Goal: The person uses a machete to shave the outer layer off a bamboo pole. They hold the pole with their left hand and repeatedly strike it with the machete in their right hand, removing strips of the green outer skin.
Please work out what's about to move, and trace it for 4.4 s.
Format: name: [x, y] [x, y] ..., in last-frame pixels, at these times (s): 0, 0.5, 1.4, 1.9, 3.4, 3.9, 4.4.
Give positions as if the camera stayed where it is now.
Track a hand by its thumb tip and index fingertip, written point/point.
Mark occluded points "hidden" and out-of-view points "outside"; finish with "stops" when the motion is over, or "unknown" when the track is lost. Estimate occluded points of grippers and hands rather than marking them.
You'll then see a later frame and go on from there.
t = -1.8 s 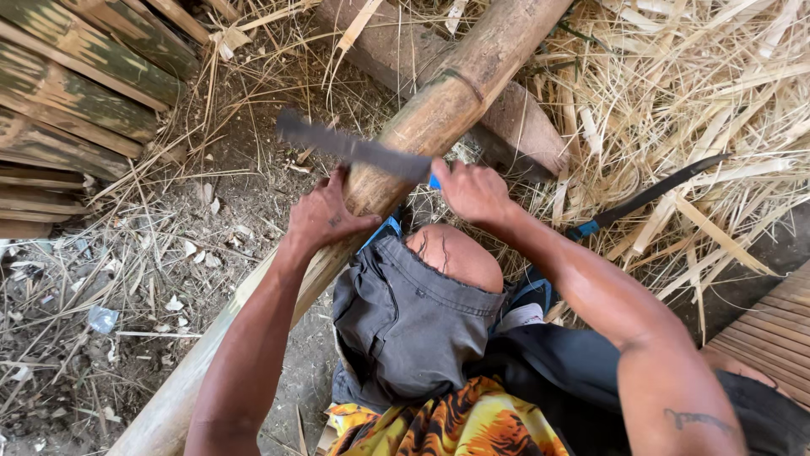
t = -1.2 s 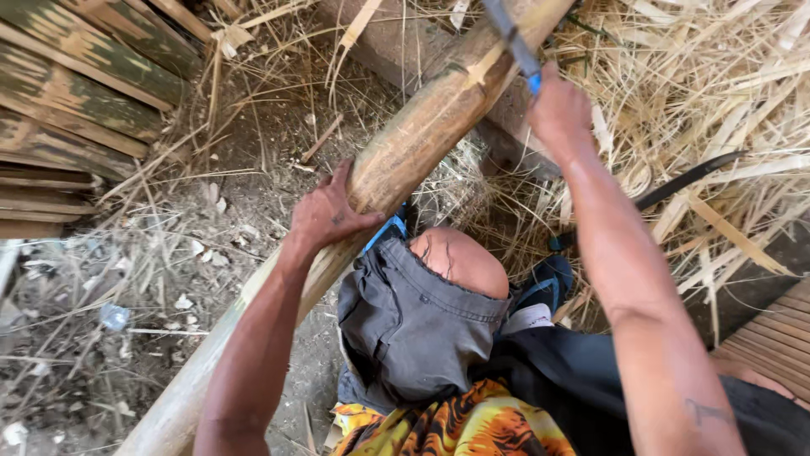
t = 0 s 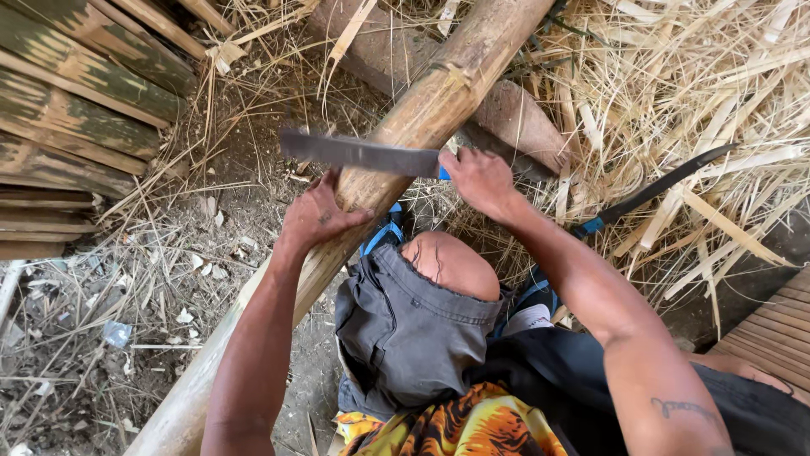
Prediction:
broad machete with blue handle band: [380, 157] [467, 69] [448, 86] [498, 50] [484, 65] [444, 71] [485, 51]
left hand: [372, 216]/[339, 154] [371, 216]/[335, 160] [386, 228]/[339, 165] [397, 237]/[351, 172] [373, 229]/[338, 172] [381, 232]/[340, 172] [386, 237]/[341, 178]
right hand: [460, 163]/[449, 155] [495, 126]/[503, 111] [490, 131]/[499, 120] [539, 104]/[542, 98] [519, 117]/[522, 109] [501, 123]/[504, 117] [527, 104]/[532, 91]

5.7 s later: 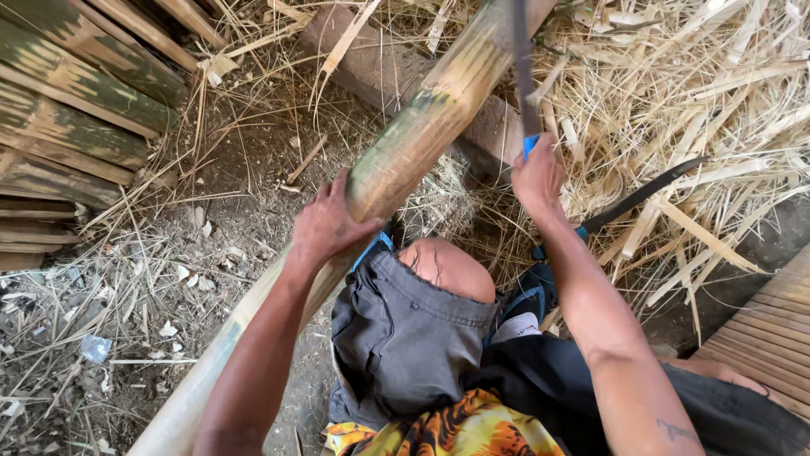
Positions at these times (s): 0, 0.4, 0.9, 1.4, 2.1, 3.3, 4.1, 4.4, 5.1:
broad machete with blue handle band: [524, 76] [471, 52] [474, 40] [461, 58] [426, 72] [451, 99] [421, 106] [444, 95] [393, 160]
long bamboo pole: [364, 200] [324, 184] [362, 140] [370, 183] [319, 219] [361, 204] [370, 215] stops
left hand: [382, 225]/[342, 166] [410, 152]/[357, 91] [461, 88]/[423, 35] [407, 189]/[368, 122] [384, 201]/[337, 138] [388, 200]/[353, 148] [398, 222]/[360, 175] [396, 232]/[349, 178] [393, 232]/[342, 183]
right hand: [524, 158]/[541, 142] [503, 126]/[511, 111] [503, 119]/[513, 104] [501, 118]/[508, 99] [480, 121]/[482, 106] [490, 165]/[509, 140] [445, 168]/[468, 145] [479, 153]/[498, 134] [467, 175]/[476, 160]

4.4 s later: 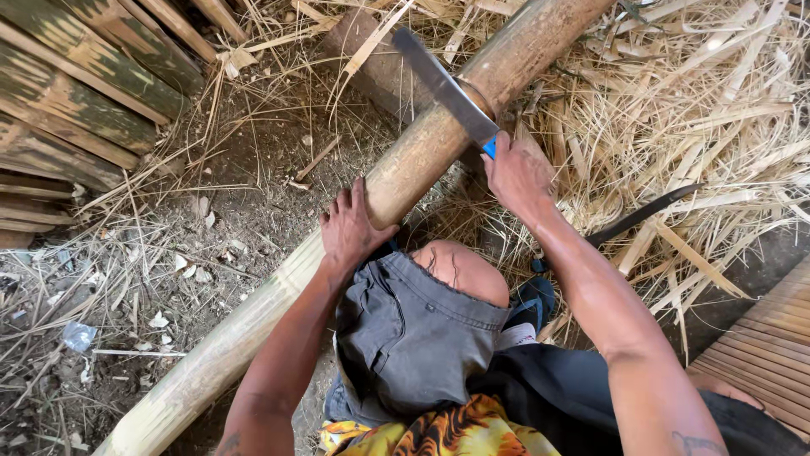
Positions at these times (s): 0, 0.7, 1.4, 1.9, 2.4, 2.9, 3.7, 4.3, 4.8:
broad machete with blue handle band: [453, 99] [399, 159] [451, 82] [487, 54] [423, 113] [454, 83] [583, 41] [446, 107] [472, 76]
long bamboo pole: [364, 215] [369, 212] [365, 212] [362, 210] [360, 211] [358, 209] [357, 207] [383, 213] [384, 213]
left hand: [396, 231]/[353, 174] [394, 231]/[346, 179] [390, 223]/[345, 178] [391, 221]/[347, 174] [388, 214]/[346, 177] [386, 213]/[350, 173] [385, 211]/[352, 170] [394, 235]/[370, 183] [397, 231]/[370, 178]
right hand: [484, 158]/[503, 140] [471, 179]/[481, 165] [495, 145]/[503, 139] [515, 116]/[526, 106] [475, 163]/[486, 154] [495, 149]/[508, 135] [574, 89]/[589, 84] [490, 172]/[502, 153] [515, 149]/[522, 143]

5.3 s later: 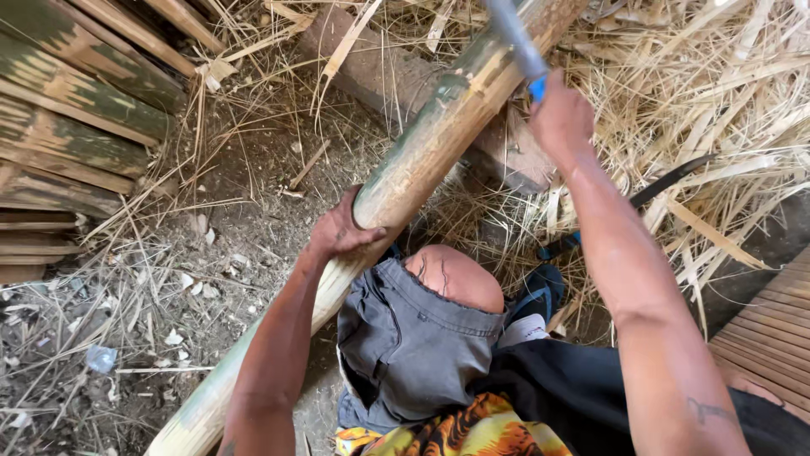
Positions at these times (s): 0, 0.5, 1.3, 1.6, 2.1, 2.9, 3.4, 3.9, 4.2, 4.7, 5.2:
broad machete with blue handle band: [516, 35] [457, 63] [455, 81] [427, 148] [409, 161] [448, 104] [387, 115] [458, 84] [378, 166] [390, 166] [388, 167]
long bamboo pole: [372, 213] [371, 213] [374, 218] [377, 221] [378, 217] [377, 216] [351, 205] [353, 218] stops
left hand: [386, 235]/[355, 185] [381, 233]/[353, 188] [392, 236]/[357, 188] [393, 239]/[357, 187] [393, 236]/[360, 189] [390, 225]/[364, 191] [362, 220]/[332, 178] [373, 235]/[334, 177] [375, 240]/[335, 185] [376, 238]/[334, 187] [373, 231]/[331, 185]
right hand: [539, 102]/[548, 91] [511, 136]/[521, 126] [508, 145]/[518, 134] [508, 159]/[507, 153] [481, 169]/[480, 160] [470, 169]/[500, 156] [420, 178]/[454, 150] [491, 137]/[513, 125] [426, 190]/[457, 175] [438, 191]/[472, 166] [432, 190]/[464, 174]

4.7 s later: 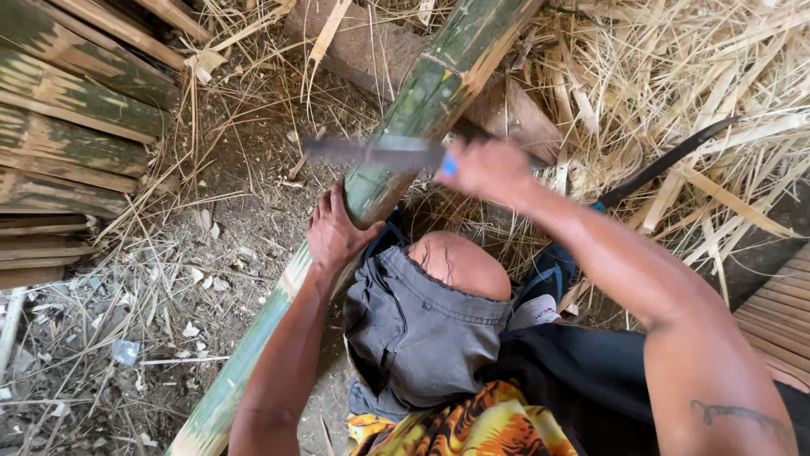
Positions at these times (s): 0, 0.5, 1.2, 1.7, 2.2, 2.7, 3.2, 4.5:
broad machete with blue handle band: [390, 153] [388, 154] [488, 33] [517, 28] [433, 68] [519, 20] [424, 82] [411, 92]
left hand: [381, 228]/[334, 178] [377, 221]/[331, 175] [379, 225]/[335, 179] [381, 231]/[335, 181] [387, 231]/[337, 182] [388, 231]/[340, 184] [390, 228]/[344, 179] [367, 215]/[325, 165]
right hand: [440, 176]/[476, 148] [435, 175]/[467, 156] [502, 83]/[531, 89] [526, 66]/[543, 87] [459, 114]/[495, 119] [528, 59]/[554, 76] [457, 127]/[497, 131] [446, 157]/[471, 141]

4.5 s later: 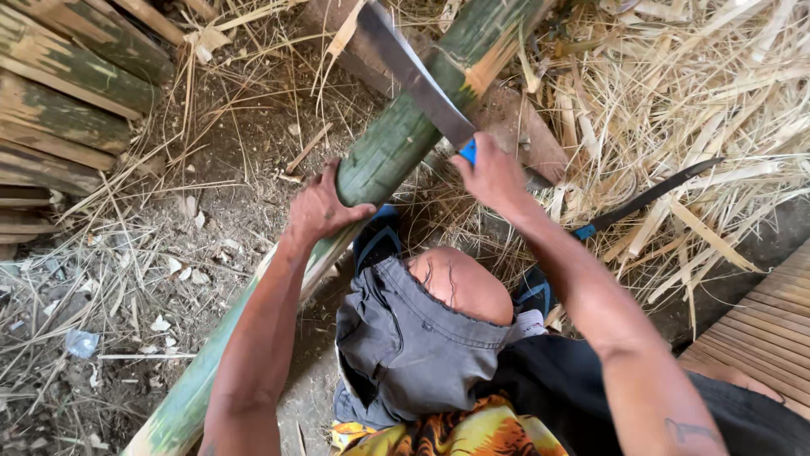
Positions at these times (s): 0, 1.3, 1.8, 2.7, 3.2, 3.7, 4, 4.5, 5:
broad machete with blue handle band: [425, 94] [537, 36] [442, 65] [442, 68] [549, 27] [460, 67] [415, 108] [518, 51] [458, 76]
long bamboo pole: [354, 193] [352, 198] [354, 198] [357, 199] [358, 194] [362, 203] stops
left hand: [371, 211]/[332, 158] [373, 216]/[333, 160] [377, 216]/[334, 163] [384, 220]/[336, 165] [382, 218]/[337, 167] [376, 232]/[343, 169] [371, 225]/[340, 168] [373, 229]/[340, 171] [381, 228]/[338, 170]
right hand: [453, 161]/[479, 147] [529, 65]/[539, 88] [465, 120]/[491, 124] [465, 126]/[498, 128] [542, 65]/[558, 84] [479, 121]/[511, 119] [457, 160]/[488, 149] [520, 90]/[540, 106] [482, 131]/[515, 129]

